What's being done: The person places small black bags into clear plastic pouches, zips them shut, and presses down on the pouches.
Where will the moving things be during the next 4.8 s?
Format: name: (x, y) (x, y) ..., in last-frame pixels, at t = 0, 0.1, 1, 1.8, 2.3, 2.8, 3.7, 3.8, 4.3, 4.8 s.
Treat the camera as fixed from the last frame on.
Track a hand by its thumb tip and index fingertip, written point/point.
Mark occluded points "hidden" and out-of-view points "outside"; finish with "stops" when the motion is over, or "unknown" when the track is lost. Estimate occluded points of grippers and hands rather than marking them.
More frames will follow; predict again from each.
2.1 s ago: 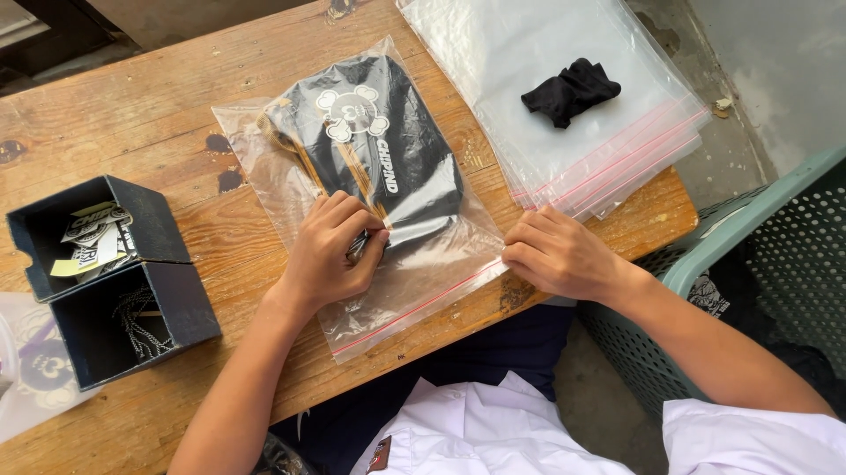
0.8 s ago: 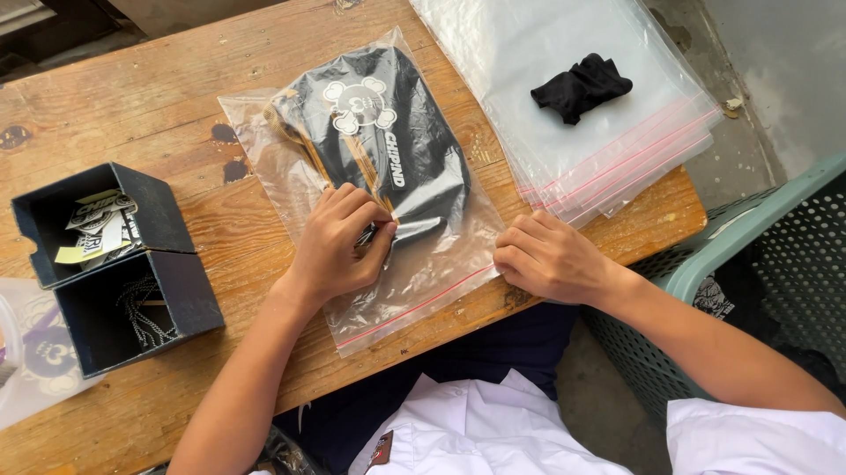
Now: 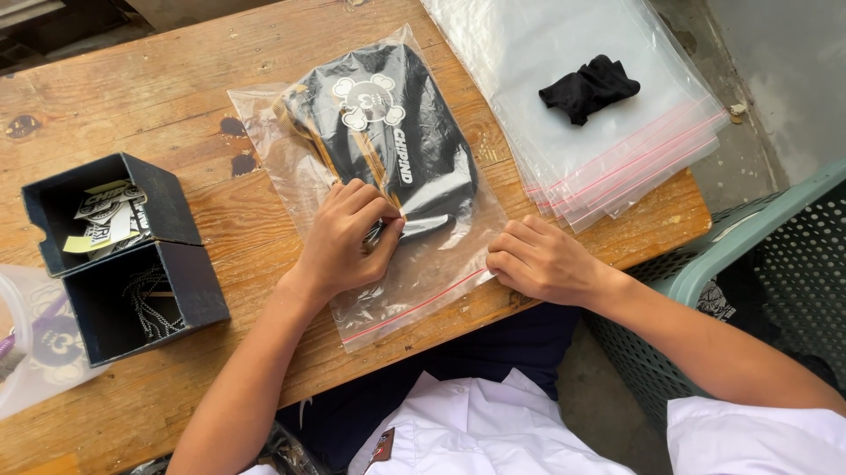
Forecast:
right hand: (487, 260)/(489, 262) (489, 262)/(489, 260) (479, 266)/(479, 265) (465, 276)/(469, 273) (458, 280)/(458, 274) (459, 277)/(459, 273) (446, 283)/(453, 281) (444, 286)/(451, 282) (439, 291)/(446, 287) (432, 293)/(442, 290)

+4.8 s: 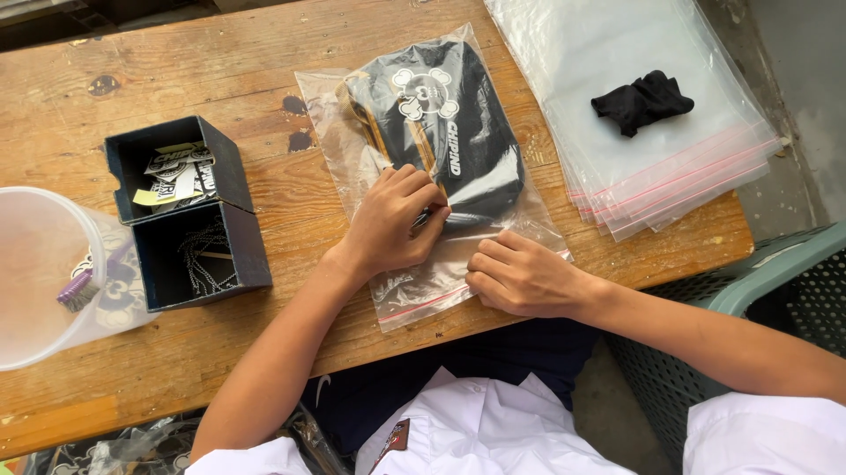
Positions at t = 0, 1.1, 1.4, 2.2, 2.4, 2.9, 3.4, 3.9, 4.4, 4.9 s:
right hand: (472, 281)/(481, 280) (453, 289)/(463, 287) (446, 292)/(457, 289) (436, 297)/(449, 293) (430, 299)/(440, 295) (423, 303)/(433, 298) (415, 304)/(425, 298) (406, 307)/(415, 303) (398, 309)/(408, 305) (392, 310)/(408, 307)

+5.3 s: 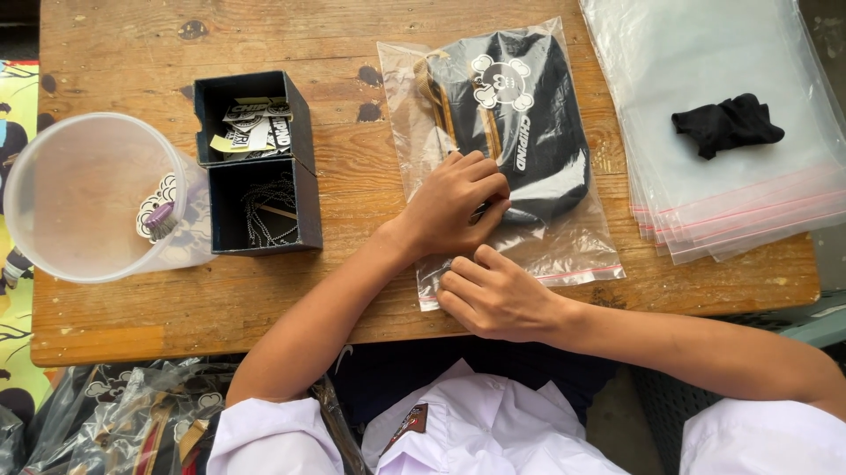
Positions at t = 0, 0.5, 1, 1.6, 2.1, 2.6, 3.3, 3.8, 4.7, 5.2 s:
clear zip pouch containing a black bag with tan zippers: (500, 156) (499, 165) (507, 206) (538, 224) (520, 237) (486, 240) (463, 234) (462, 234) (473, 236) (476, 235)
left hand: (508, 204)/(500, 201) (510, 223)/(525, 207) (514, 241)/(523, 220) (558, 253)/(571, 230) (525, 255)/(545, 239) (474, 227)/(463, 218) (503, 215)/(518, 148) (488, 213)/(511, 150) (475, 208)/(502, 156) (488, 208)/(511, 153)
right hand: (442, 295)/(455, 295) (483, 53)/(485, 19) (584, 121)/(610, 124) (629, 148)/(613, 137) (611, 171)/(556, 154) (479, 252)/(475, 198) (482, 263)/(497, 190) (474, 266)/(492, 193) (469, 269)/(482, 200) (474, 269)/(492, 199)

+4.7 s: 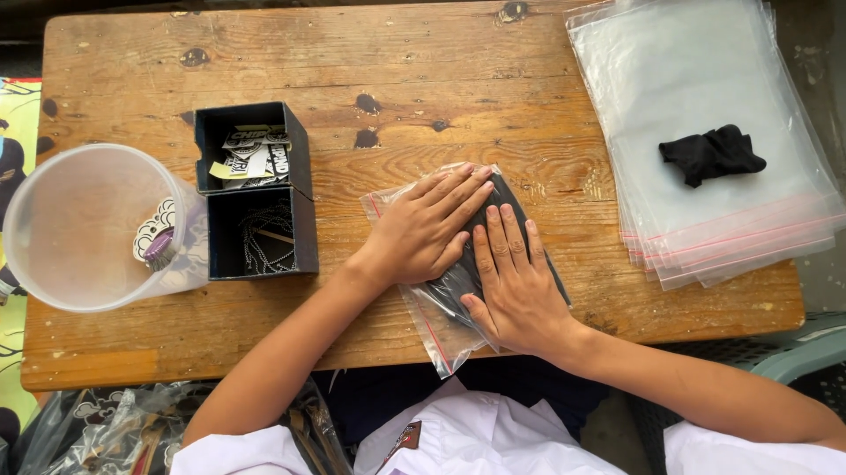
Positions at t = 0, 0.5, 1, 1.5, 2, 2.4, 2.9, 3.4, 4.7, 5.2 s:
clear zip pouch containing a black bag with tan zippers: (465, 264) (469, 263) (499, 258) (502, 266) (503, 266) (503, 267) (500, 265) (522, 256) outside outside
left hand: (468, 236)/(495, 187) (480, 236)/(503, 184) (497, 258)/(508, 240) (482, 284)/(483, 277) (483, 284)/(483, 277) (483, 283)/(483, 276) (483, 286)/(485, 275) (432, 234)/(411, 215) outside outside
right hand: (462, 296)/(474, 229) (467, 296)/(484, 228) (523, 255)/(516, 230) (401, 192)/(408, 189) (402, 199)/(418, 198) (410, 206)/(424, 202) (405, 191)/(414, 189) (486, 200)/(546, 83) outside/(199, 468) (356, 413)/(342, 394)

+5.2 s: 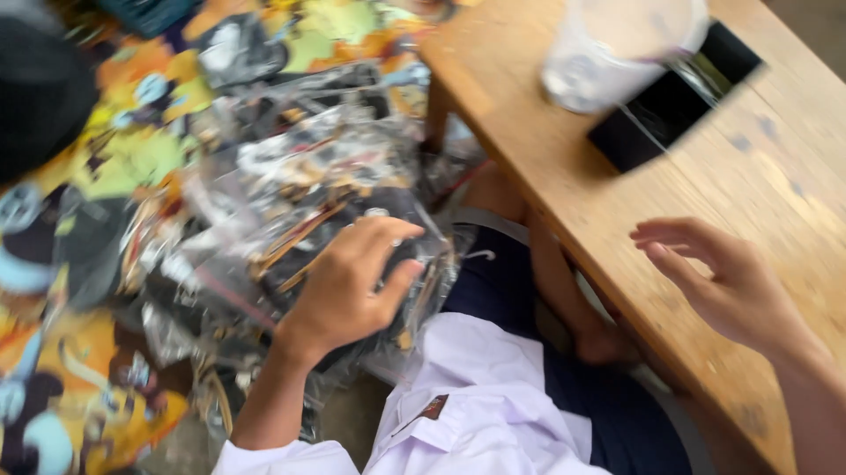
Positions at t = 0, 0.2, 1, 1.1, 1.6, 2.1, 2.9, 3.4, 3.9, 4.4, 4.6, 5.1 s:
left hand: (416, 262)/(418, 236) (607, 326)/(623, 307) outside outside outside outside outside outside outside outside outside outside
right hand: (650, 251)/(635, 236) (831, 429)/(820, 402) outside outside outside outside outside outside outside outside outside outside

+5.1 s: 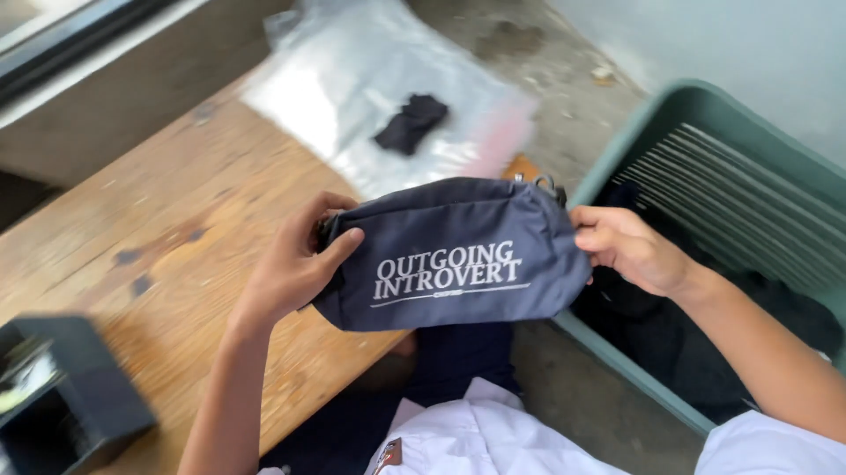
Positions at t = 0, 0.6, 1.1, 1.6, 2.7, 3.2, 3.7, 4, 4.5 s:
navy bag with OUTGOING INTROVERT lettering: (452, 257) (195, 307) (216, 285) (197, 286) (219, 300) stops
small crumpled black cloth: (411, 124) (411, 124) (409, 125) (306, 238) (321, 206) hidden hidden hidden hidden
left hand: (354, 229)/(359, 212) (240, 291)/(196, 256) (255, 296)/(219, 256) (259, 304)/(220, 263) (276, 314)/(242, 268) stops
right hand: (578, 235)/(558, 237) (326, 331)/(352, 349) (396, 111)/(405, 69) (288, 248)/(279, 240) (324, 220)/(313, 215) (331, 277)/(334, 270) (327, 280)/(328, 275) (333, 283)/(332, 286) (320, 290)/(319, 290)

